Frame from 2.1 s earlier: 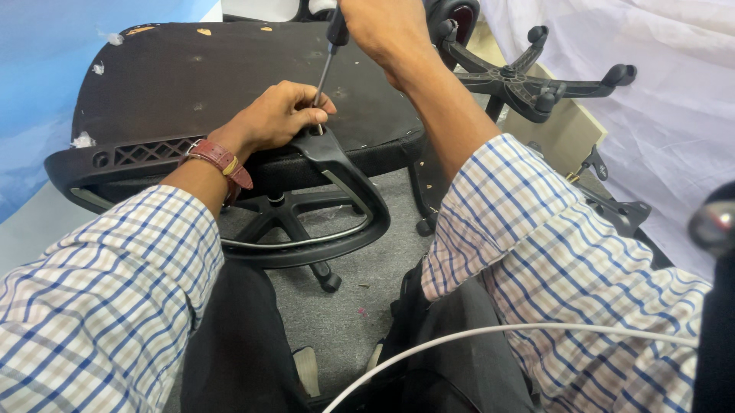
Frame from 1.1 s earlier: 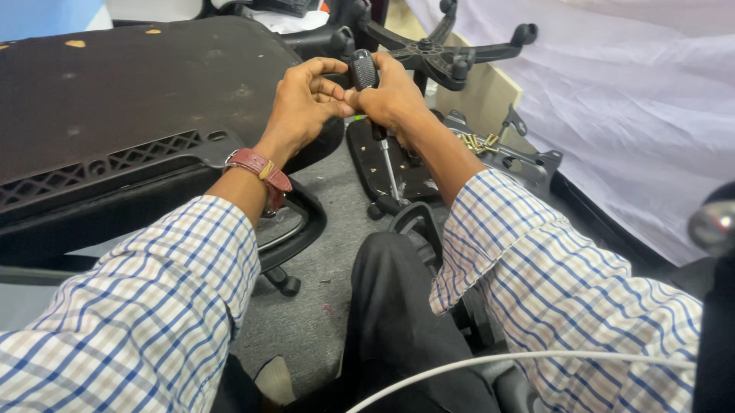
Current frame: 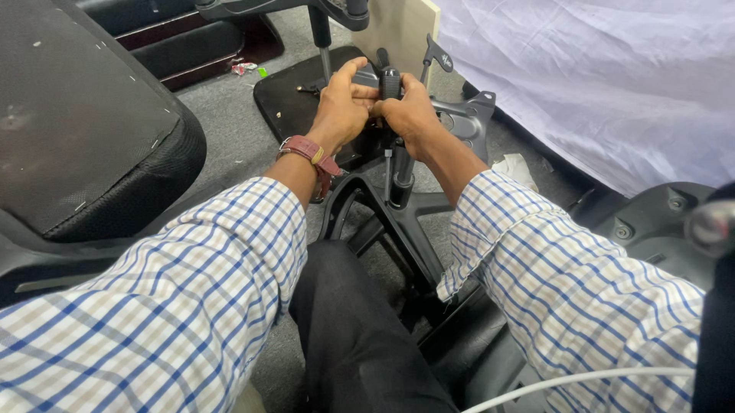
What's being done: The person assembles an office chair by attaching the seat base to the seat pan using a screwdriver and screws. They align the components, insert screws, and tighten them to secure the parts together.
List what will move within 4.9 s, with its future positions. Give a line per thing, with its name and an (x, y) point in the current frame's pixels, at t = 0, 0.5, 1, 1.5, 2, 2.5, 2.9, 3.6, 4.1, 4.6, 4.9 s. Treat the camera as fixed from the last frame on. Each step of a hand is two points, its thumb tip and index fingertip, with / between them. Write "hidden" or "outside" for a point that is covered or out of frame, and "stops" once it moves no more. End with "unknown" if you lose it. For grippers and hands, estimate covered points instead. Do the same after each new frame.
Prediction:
black-handled screwdriver: (389, 132) (384, 128) (347, 116) (172, 101) (35, 155) (4, 152) outside (22, 92) (245, 105) (391, 107) (430, 105)
black loop armrest: (40, 264) (40, 264) (40, 264) (40, 264) outside outside outside outside (185, 204) stops
black padded chair seat: (63, 120) (63, 120) (63, 120) (63, 120) (63, 120) outside outside outside (103, 75) stops
left hand: (367, 106)/(361, 59) (366, 112)/(362, 63) (334, 100)/(326, 49) (167, 105)/(136, 36) outside outside (1, 179)/outside outside (231, 134)/(221, 122) (382, 143)/(387, 153) (431, 154)/(428, 150)
right hand: (371, 108)/(381, 84) (368, 102)/(377, 78) (328, 88)/(335, 55) (149, 89)/(146, 47) (31, 195)/(30, 107) outside/(11, 118) outside/(6, 85) (16, 106)/(23, 55) (227, 59)/(248, 6) (388, 61)/(410, 38) (427, 95)/(453, 73)

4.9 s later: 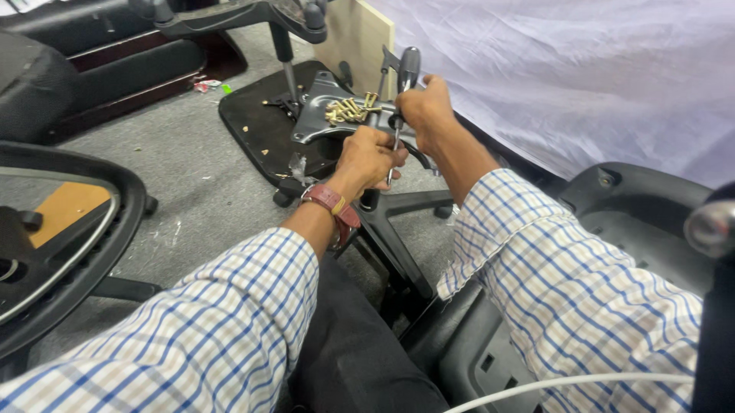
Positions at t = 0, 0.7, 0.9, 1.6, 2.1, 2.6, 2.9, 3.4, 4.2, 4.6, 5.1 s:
black perforated chair backrest: (609, 281) (609, 281) (609, 281) (609, 281) (609, 281) (609, 281) (609, 281) (713, 335) outside outside outside
left hand: (405, 156)/(402, 152) (406, 138)/(396, 139) (408, 138)/(392, 147) (411, 142)/(386, 142) (405, 138)/(378, 133) (461, 147)/(448, 146) (492, 242)/(466, 222) (502, 280)/(463, 260) (536, 254)/(492, 225) (545, 215)/(520, 180) (539, 175)/(525, 131)
right hand: (399, 100)/(422, 78) (405, 127)/(417, 116) (403, 127)/(419, 116) (401, 125)/(423, 119) (402, 122)/(424, 119) (459, 141)/(481, 138) (504, 175)/(520, 175) (516, 205)/(535, 204) (543, 209)/(519, 177) (572, 174)/(535, 152) (582, 118)/(544, 95)

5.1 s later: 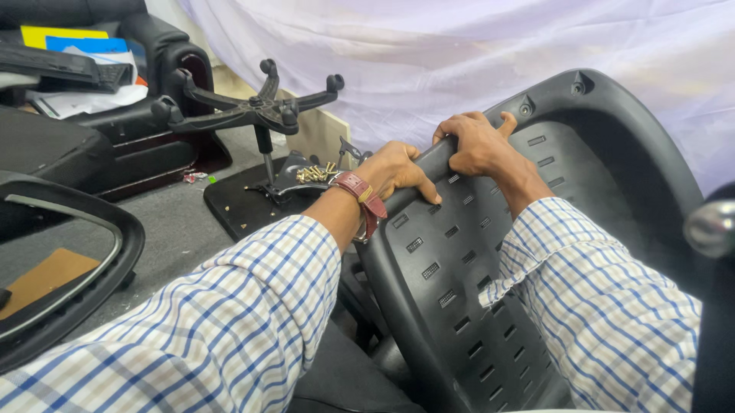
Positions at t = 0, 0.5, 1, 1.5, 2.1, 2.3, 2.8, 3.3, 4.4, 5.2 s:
black perforated chair backrest: (528, 247) (505, 211) (459, 163) (322, 191) (146, 202) (91, 218) outside outside outside outside
left hand: (434, 201)/(427, 174) (416, 164)/(419, 123) (349, 124)/(370, 89) (200, 124)/(241, 82) (6, 119)/(52, 54) outside/(0, 57) outside outside outside outside
right hand: (463, 164)/(438, 150) (464, 113)/(440, 99) (438, 74)/(412, 37) (318, 96)/(295, 24) (148, 106)/(126, 24) (101, 123)/(82, 40) (10, 94)/(15, 1) outside/(36, 2) outside (19, 97)/(17, 83)

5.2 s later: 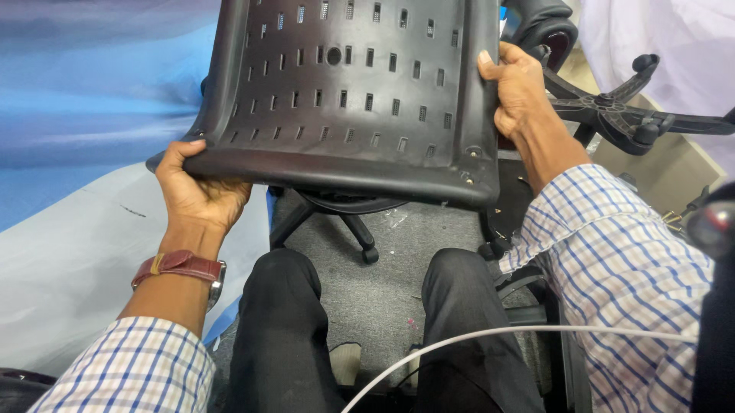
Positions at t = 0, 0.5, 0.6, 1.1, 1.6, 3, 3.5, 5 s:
black loop armrest: (345, 204) (345, 204) (345, 204) (343, 147) (347, 148) (421, 214) (400, 182) (426, 209)
black perforated chair backrest: (339, 63) (336, 40) (335, 38) (300, 44) (317, 56) (312, 67) (316, 74) (316, 67)
left hand: (198, 142)/(220, 128) (196, 82)/(220, 75) (199, 73)/(224, 68) (207, 71)/(232, 67) (208, 70)/(228, 68) (196, 40)/(228, 88) (230, 58)/(242, 77) (247, 93)/(263, 94)
right hand: (479, 54)/(478, 42) (489, 100)/(467, 99) (476, 126)/(455, 126) (417, 127)/(409, 141) (436, 93)/(405, 135) (469, 149)/(445, 159) (482, 122)/(461, 125) (466, 130)/(448, 133)

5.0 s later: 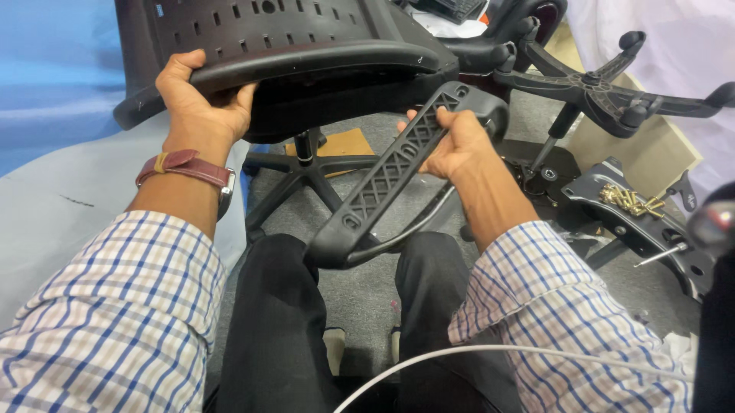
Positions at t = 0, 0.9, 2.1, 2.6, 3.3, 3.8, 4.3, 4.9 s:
black loop armrest: (402, 184) (434, 161) (430, 147) (409, 181) (401, 187) (394, 211) (407, 187) (410, 178)
black perforated chair backrest: (276, 23) (274, 15) (248, 44) (263, 51) (280, 62) (291, 71) (279, 58) (258, 31)
left hand: (193, 53)/(216, 56) (194, 54)/(217, 59) (141, 91)/(165, 89) (107, 87)/(137, 82) (94, 54)/(123, 53) (170, 59)/(197, 66) (281, 112)/(290, 116) (302, 31)/(314, 30)
right hand: (445, 96)/(426, 101) (424, 97)/(422, 93) (455, 47)/(453, 48) (444, 55)/(422, 66) (455, 87)/(413, 102) (458, 103)/(411, 109) (449, 77)/(425, 84) (446, 76)/(438, 77)

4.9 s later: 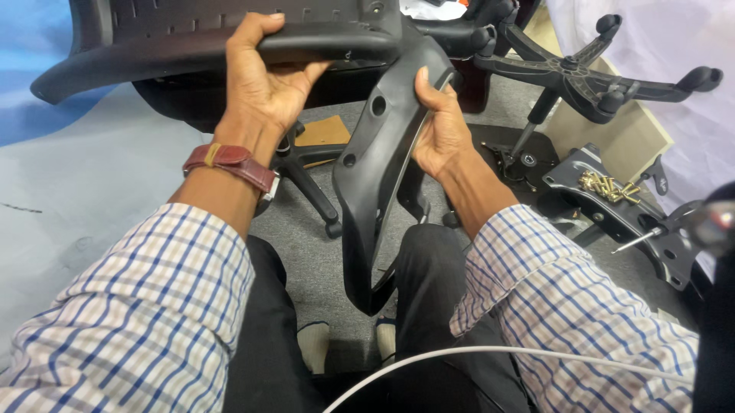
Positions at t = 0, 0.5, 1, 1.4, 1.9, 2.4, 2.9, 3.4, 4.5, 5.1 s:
black loop armrest: (390, 172) (379, 168) (385, 152) (384, 163) (378, 177) (376, 178) (387, 178) (401, 172) (420, 145) (425, 131)
black perforated chair backrest: (230, 23) (219, 22) (187, 20) (252, 22) (244, 28) (213, 30) (241, 21) (268, 23) (250, 39) (255, 46)
left hand: (275, 23)/(290, 23) (312, 20)/(316, 25) outside/(279, 35) (192, 9)/(219, 59) (144, 28)/(183, 75) outside/(259, 33) (216, 62)/(234, 72) (284, 50)/(291, 81) (277, 76)/(256, 103) (337, 75)/(342, 92)
right hand: (424, 70)/(416, 70) (420, 57)/(392, 69) (411, 50)/(383, 64) (413, 65)/(393, 78) (410, 78)/(390, 88) (407, 75)/(387, 84) (430, 78)/(405, 84) (464, 70)/(436, 74) (502, 47)/(470, 48) (491, 23)/(487, 13)

